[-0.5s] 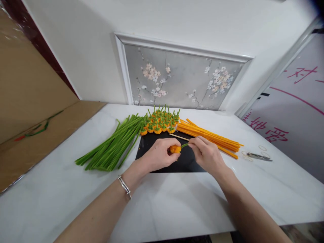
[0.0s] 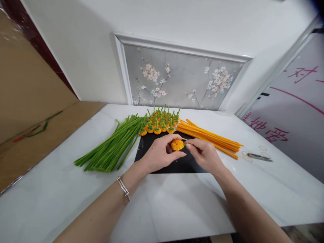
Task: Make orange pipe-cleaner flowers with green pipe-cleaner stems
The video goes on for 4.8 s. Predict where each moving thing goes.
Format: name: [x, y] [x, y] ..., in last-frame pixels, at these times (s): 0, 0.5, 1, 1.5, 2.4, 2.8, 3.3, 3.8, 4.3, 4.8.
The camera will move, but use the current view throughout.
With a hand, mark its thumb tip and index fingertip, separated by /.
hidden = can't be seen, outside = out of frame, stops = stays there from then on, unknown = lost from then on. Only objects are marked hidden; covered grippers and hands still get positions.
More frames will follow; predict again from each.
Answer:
orange pipe-cleaner flower head: [177, 144] [178, 145] [179, 146] [179, 145] [172, 140] [177, 142] [179, 148] [180, 148] [181, 149] [179, 147]
green pipe-cleaner stem: [185, 142] hidden hidden hidden [188, 121] [194, 127] [197, 134] [202, 144] stops
left hand: [183, 152]/[182, 140] [182, 151]/[184, 142] [182, 155]/[183, 137] [187, 149]/[189, 140] [172, 136]/[174, 133] [178, 139]/[182, 137] [184, 148]/[189, 141] [184, 147]/[189, 141] [186, 146]/[188, 146] [184, 145]/[182, 144]
right hand: [188, 145]/[184, 144] [186, 147]/[181, 147] [190, 148]/[185, 150] [186, 147]/[182, 146] [195, 142]/[196, 133] [181, 149]/[175, 151] [183, 144]/[180, 145] [187, 145]/[179, 145] [185, 145]/[180, 144] [184, 146]/[183, 142]

